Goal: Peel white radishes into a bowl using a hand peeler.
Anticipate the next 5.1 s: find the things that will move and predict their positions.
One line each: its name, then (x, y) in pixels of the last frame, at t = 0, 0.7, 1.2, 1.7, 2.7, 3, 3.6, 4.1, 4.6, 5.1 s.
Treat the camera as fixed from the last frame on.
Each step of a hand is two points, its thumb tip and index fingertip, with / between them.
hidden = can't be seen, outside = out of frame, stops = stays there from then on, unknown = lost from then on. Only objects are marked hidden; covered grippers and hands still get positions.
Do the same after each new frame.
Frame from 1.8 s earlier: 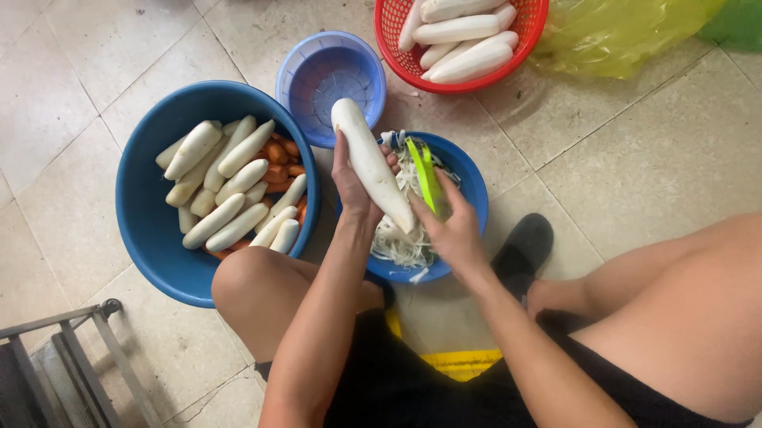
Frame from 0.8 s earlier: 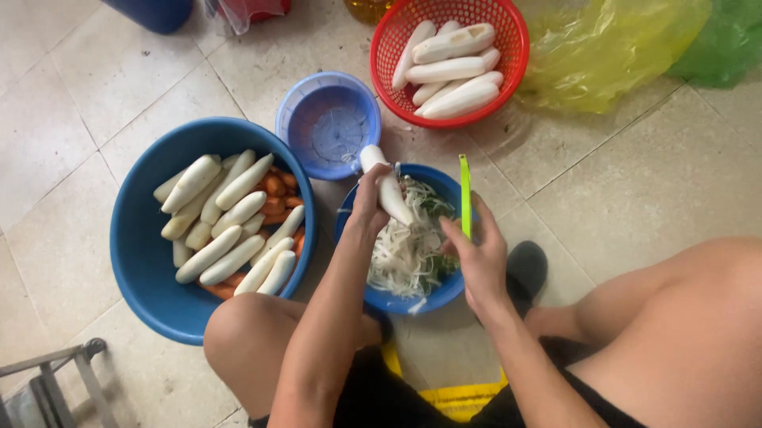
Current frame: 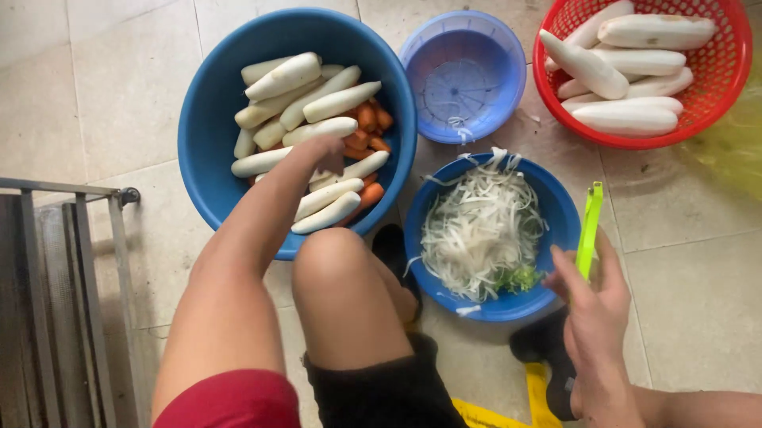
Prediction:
long white radish: (327, 214) (307, 152) (491, 164) (530, 240) (520, 201) (525, 197) (516, 193) (516, 182) (512, 197) (521, 191)
lime green hand peeler: (588, 232) (528, 231) (586, 288) (611, 213) (597, 212) (609, 217) (570, 255) (539, 271) (575, 273) (586, 229)
left hand: (344, 174)/(342, 168) (302, 158)/(306, 140) (472, 116)/(521, 145) (540, 173)/(658, 113) (519, 129)/(580, 124) (521, 129)/(570, 124) (510, 127)/(569, 118) (511, 119)/(554, 106) (511, 125)/(569, 114) (526, 131)/(561, 105)
right hand: (558, 256)/(586, 225) (509, 264)/(539, 227) (558, 325)/(602, 266) (561, 248)/(650, 191) (549, 249)/(635, 189) (552, 259)/(638, 195) (531, 289)/(603, 229) (513, 308)/(576, 249) (536, 298)/(609, 241) (536, 278)/(612, 215)

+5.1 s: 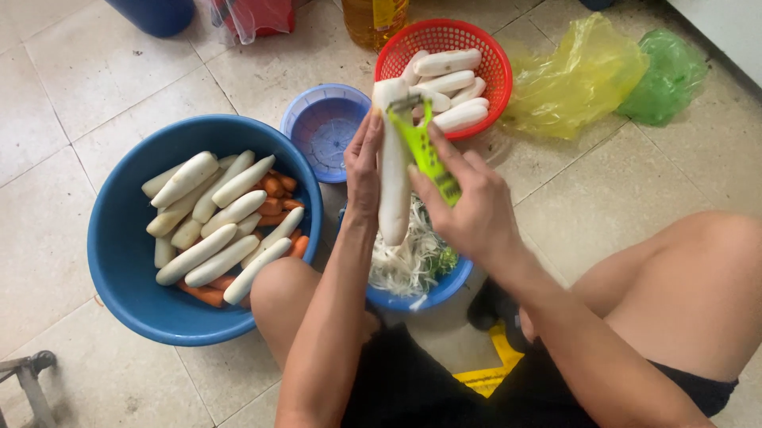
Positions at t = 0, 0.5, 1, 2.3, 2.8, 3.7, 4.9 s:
long white radish: (393, 162) (377, 151) (398, 170) (390, 165) (379, 155) (348, 138) (346, 141)
lime green hand peeler: (423, 145) (431, 193) (436, 131) (424, 169) (433, 183) (438, 249) (439, 245)
left hand: (374, 121)/(387, 103) (347, 110)/(384, 100) (386, 129)/(404, 117) (375, 123)/(387, 104) (348, 113)/(383, 113) (307, 105)/(354, 99) (302, 104)/(346, 99)
right hand: (415, 187)/(431, 133) (426, 221)/(438, 169) (424, 159)/(446, 107) (415, 203)/(430, 148) (425, 207)/(438, 154) (428, 278)/(437, 230) (430, 269)/(439, 220)

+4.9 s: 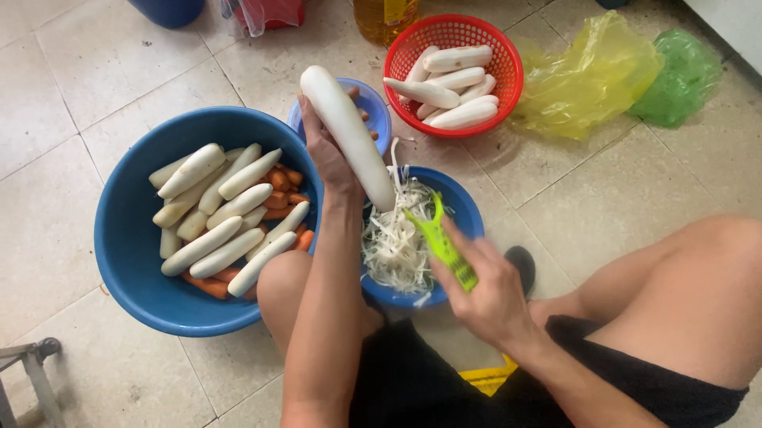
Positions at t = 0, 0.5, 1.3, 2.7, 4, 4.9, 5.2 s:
long white radish: (350, 137) (398, 167) (385, 163) (391, 172) (373, 152) (395, 172) (359, 144)
lime green hand peeler: (442, 241) (427, 131) (422, 165) (416, 139) (407, 197) (424, 140) (426, 263)
left hand: (306, 99)/(350, 95) (381, 124)/(406, 118) (357, 113)/(387, 105) (366, 125)/(394, 116) (345, 107)/(374, 104) (372, 119)/(400, 111) (320, 96)/(358, 100)
right hand: (433, 265)/(442, 217) (418, 158)/(436, 105) (414, 190)/(428, 139) (407, 162)/(425, 111) (406, 228)/(417, 175) (413, 170)/(434, 120) (422, 283)/(430, 235)

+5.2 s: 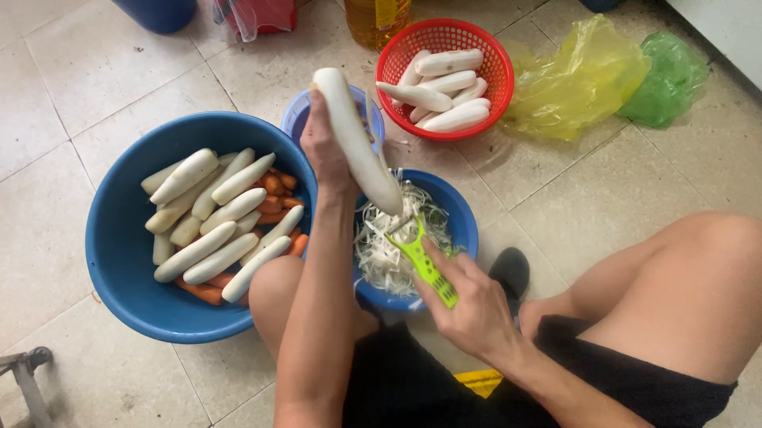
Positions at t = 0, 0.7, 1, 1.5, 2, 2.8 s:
long white radish: (355, 141) (386, 173) (359, 148) (377, 177) (368, 150) (397, 154)
lime green hand peeler: (423, 260) (411, 141) (419, 246) (413, 169) (441, 275) (520, 187)
left hand: (315, 95)/(353, 98) (361, 117)/(388, 102) (325, 96)/(355, 98) (347, 115)/(383, 114) (336, 99)/(372, 112) (372, 117)/(378, 120)
right hand: (419, 280)/(426, 232) (401, 167)/(420, 117) (414, 265)/(421, 214) (405, 197)/(420, 146) (438, 292)/(444, 248) (516, 201)/(519, 181)

